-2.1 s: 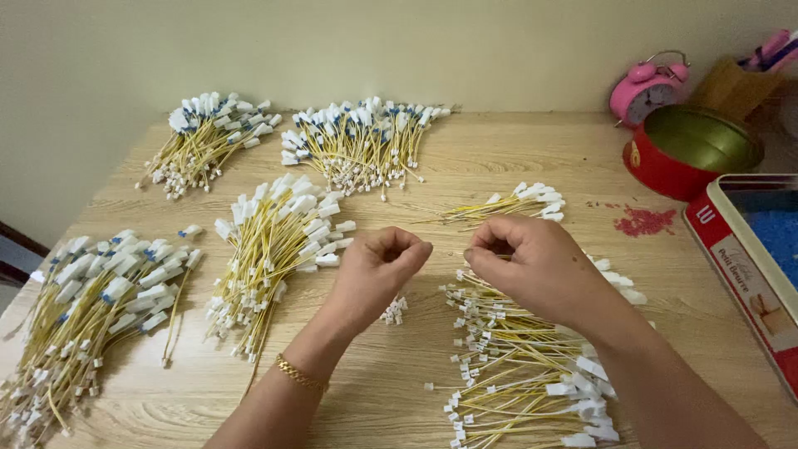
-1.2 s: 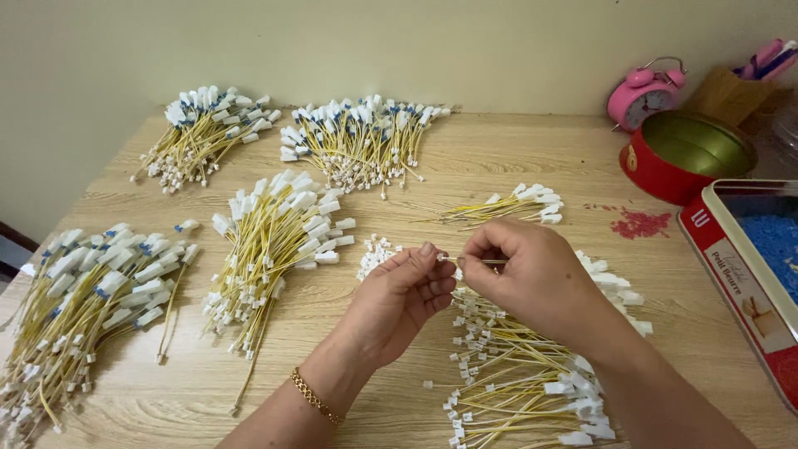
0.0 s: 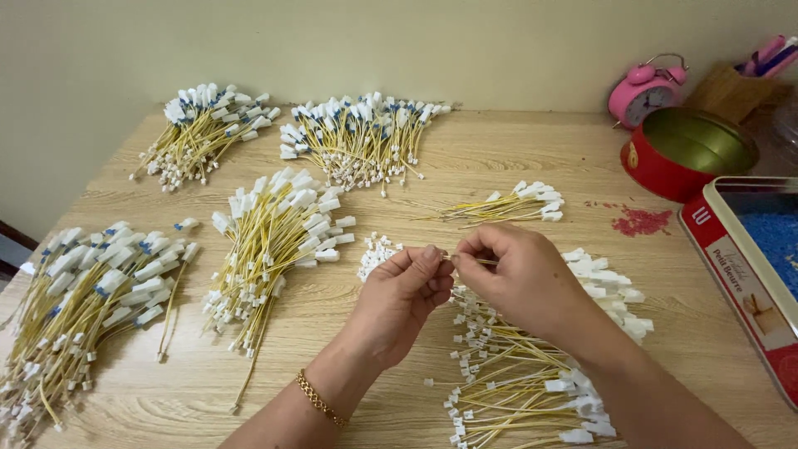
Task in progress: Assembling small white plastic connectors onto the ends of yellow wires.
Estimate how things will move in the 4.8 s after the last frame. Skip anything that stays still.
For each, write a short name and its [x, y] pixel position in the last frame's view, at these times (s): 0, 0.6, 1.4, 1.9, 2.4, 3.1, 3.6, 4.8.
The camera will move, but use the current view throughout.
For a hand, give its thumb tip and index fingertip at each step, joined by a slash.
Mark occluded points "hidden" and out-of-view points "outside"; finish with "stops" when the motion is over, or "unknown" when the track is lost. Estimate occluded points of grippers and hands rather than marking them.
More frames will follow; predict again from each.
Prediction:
yellow wire with white plug: hidden hidden hidden hidden [474, 166] [486, 240] [468, 254] [481, 250]
left hand: [430, 250]/[438, 258] [434, 245]/[440, 259] [420, 241]/[436, 238] [431, 254]/[440, 246] [438, 236]/[424, 200] [424, 260]/[429, 265] [425, 260]/[440, 261] [391, 237]/[397, 229]
right hand: [456, 268]/[461, 274] [452, 262]/[456, 269] [566, 174]/[561, 170] [501, 195]/[493, 195] [525, 189]/[519, 178] [557, 231]/[552, 199] [454, 262]/[452, 261] [458, 252]/[461, 256]

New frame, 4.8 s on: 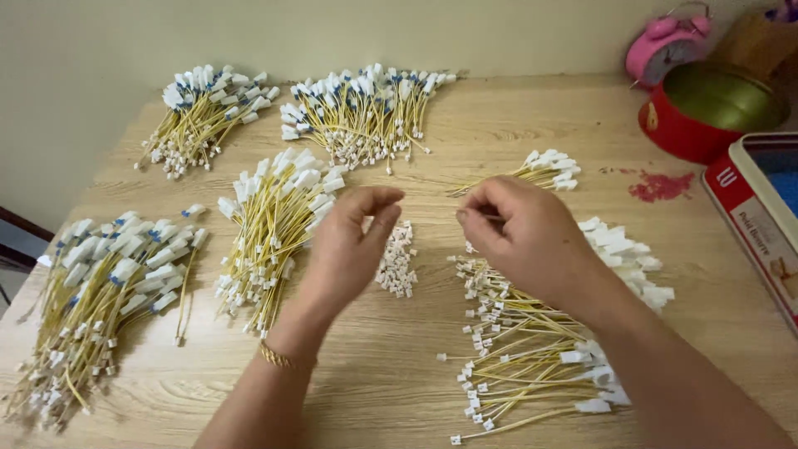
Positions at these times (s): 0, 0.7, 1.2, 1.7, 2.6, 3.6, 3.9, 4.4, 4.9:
yellow wire with white plug: [489, 220] [498, 222] [486, 235] [482, 235] [478, 241] hidden hidden hidden hidden
yellow wire with white plug: hidden hidden hidden hidden hidden hidden [528, 186] [492, 188] [490, 216]
left hand: [396, 211]/[402, 203] [424, 236]/[425, 228] [440, 249]/[431, 228] [436, 244]/[437, 222] [452, 246]/[449, 227] [430, 239]/[441, 224] [432, 244]/[443, 231] [449, 232]/[435, 187] [426, 240]/[432, 242]
right hand: [465, 222]/[468, 227] [470, 226]/[475, 240] [461, 243]/[469, 254] [460, 242]/[468, 250] [455, 242]/[462, 249] [574, 189]/[570, 172] [568, 188]/[565, 180] [553, 187]/[550, 185] [569, 210]/[557, 200]

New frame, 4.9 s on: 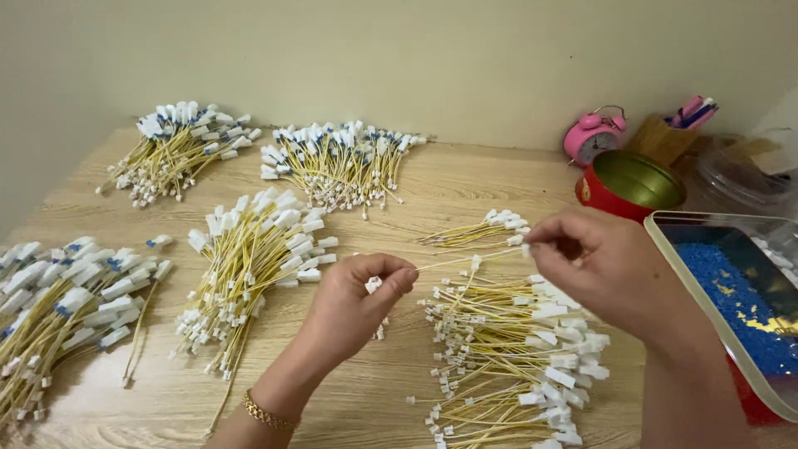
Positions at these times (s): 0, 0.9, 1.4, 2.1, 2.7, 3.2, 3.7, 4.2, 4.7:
yellow wire with white plug: [471, 258] [463, 265] [460, 263] [469, 271] [484, 258] [486, 260] [474, 276] [467, 280] [466, 280]
left hand: [412, 278]/[416, 280] [419, 272]/[422, 267] [410, 263]/[415, 262] [417, 265]/[422, 271] [381, 260]/[379, 259] [380, 261]/[380, 258] [409, 274]/[410, 260] [414, 283]/[409, 267] [413, 287]/[411, 271]
right hand: [540, 256]/[529, 248] [451, 271]/[445, 275] [445, 265]/[438, 266] [443, 272]/[440, 277] [461, 258]/[459, 267] [461, 262]/[461, 274] [448, 282]/[449, 292] [444, 285]/[448, 293] [447, 287]/[452, 298]

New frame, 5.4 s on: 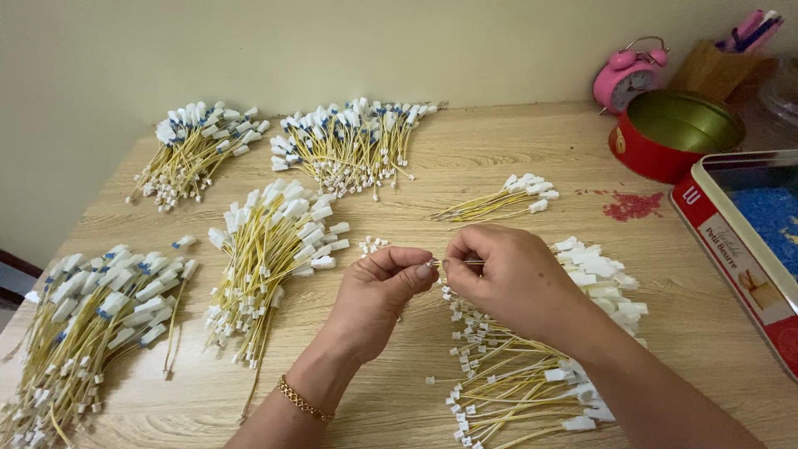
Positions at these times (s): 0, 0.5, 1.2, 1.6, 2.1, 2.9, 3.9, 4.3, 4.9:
yellow wire with white plug: hidden hidden [506, 220] [506, 209] [470, 256] [451, 247] [464, 246] [473, 241] [473, 243]
left hand: [426, 274]/[423, 261] [433, 272]/[429, 261] [423, 272]/[431, 251] [435, 275]/[430, 240] [419, 279]/[425, 284] [398, 255]/[414, 253] [397, 247]/[396, 231] [398, 261]/[392, 259] [371, 232]/[372, 227]
right hand: [453, 271]/[458, 275] [442, 271]/[448, 276] [552, 210]/[544, 206] [547, 209]/[553, 204] [527, 256]/[518, 246] [441, 258]/[440, 263] [447, 245]/[445, 248] [452, 248]/[449, 253] [456, 249]/[455, 257]

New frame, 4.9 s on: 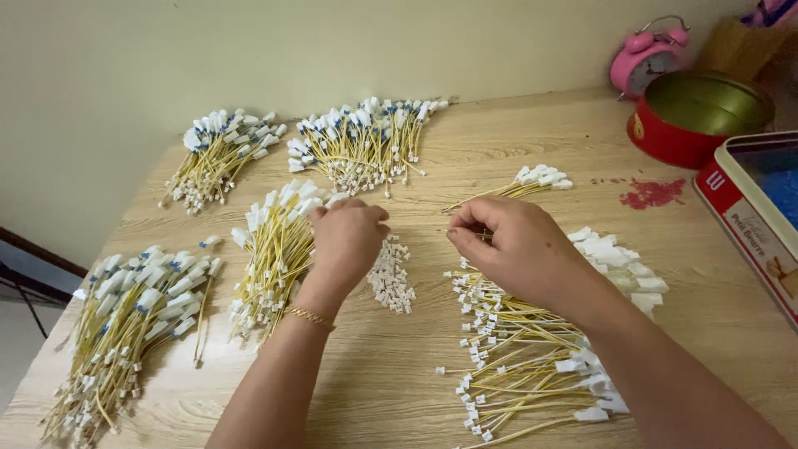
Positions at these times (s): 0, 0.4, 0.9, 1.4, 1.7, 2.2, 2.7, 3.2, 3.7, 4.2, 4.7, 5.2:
yellow wire with white plug: [479, 233] [480, 237] [469, 251] [470, 253] [473, 257] [471, 258] [469, 259] [470, 258] [470, 253] [464, 248] stops
small white connector: hidden hidden [428, 246] [427, 252] [432, 255] [437, 257] [438, 257] [439, 258] [435, 254] [432, 249] stops
left hand: [385, 228]/[386, 224] [398, 230]/[396, 230] [415, 244]/[420, 233] [412, 248]/[424, 243] [415, 251]/[427, 246] [420, 253]/[431, 252] [420, 249]/[434, 252] [429, 254]/[437, 256] [415, 251]/[428, 252] [417, 248]/[426, 250] [420, 248]/[426, 251] [409, 248]/[425, 249]
right hand: [462, 239]/[461, 247] [460, 245]/[459, 254] [447, 257]/[448, 267] [446, 260]/[448, 267] [445, 262]/[450, 272] [450, 266]/[455, 274] [449, 263]/[464, 273] [446, 263]/[450, 276] [448, 260]/[452, 272] [440, 253]/[439, 265] [440, 259]/[443, 271] [439, 257]/[443, 273]

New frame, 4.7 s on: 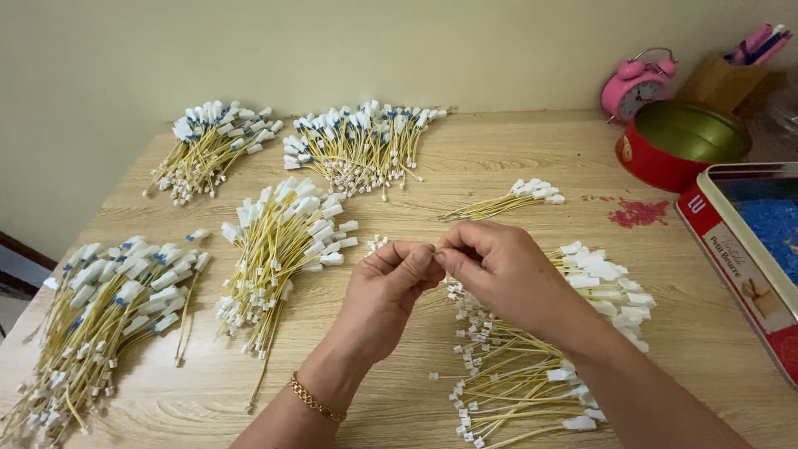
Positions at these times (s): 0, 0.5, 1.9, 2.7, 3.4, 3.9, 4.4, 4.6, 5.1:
yellow wire with white plug: hidden hidden [499, 202] [436, 254] [460, 251] [463, 258] [474, 254] [479, 249] [477, 246]
left hand: [423, 250]/[428, 253] [413, 249]/[427, 251] [479, 243]/[465, 191] [419, 259]/[423, 264] [410, 257]/[420, 249] [417, 259]/[420, 258] [401, 240]/[410, 240] [394, 257]/[391, 252] [400, 266]/[396, 262]
right hand: [447, 262]/[448, 274] [445, 260]/[448, 275] [556, 188]/[559, 177] [441, 258]/[427, 244] [446, 259]/[440, 259] [443, 263]/[442, 270] [449, 251]/[450, 258] [460, 248]/[454, 255] [458, 255]/[453, 260]

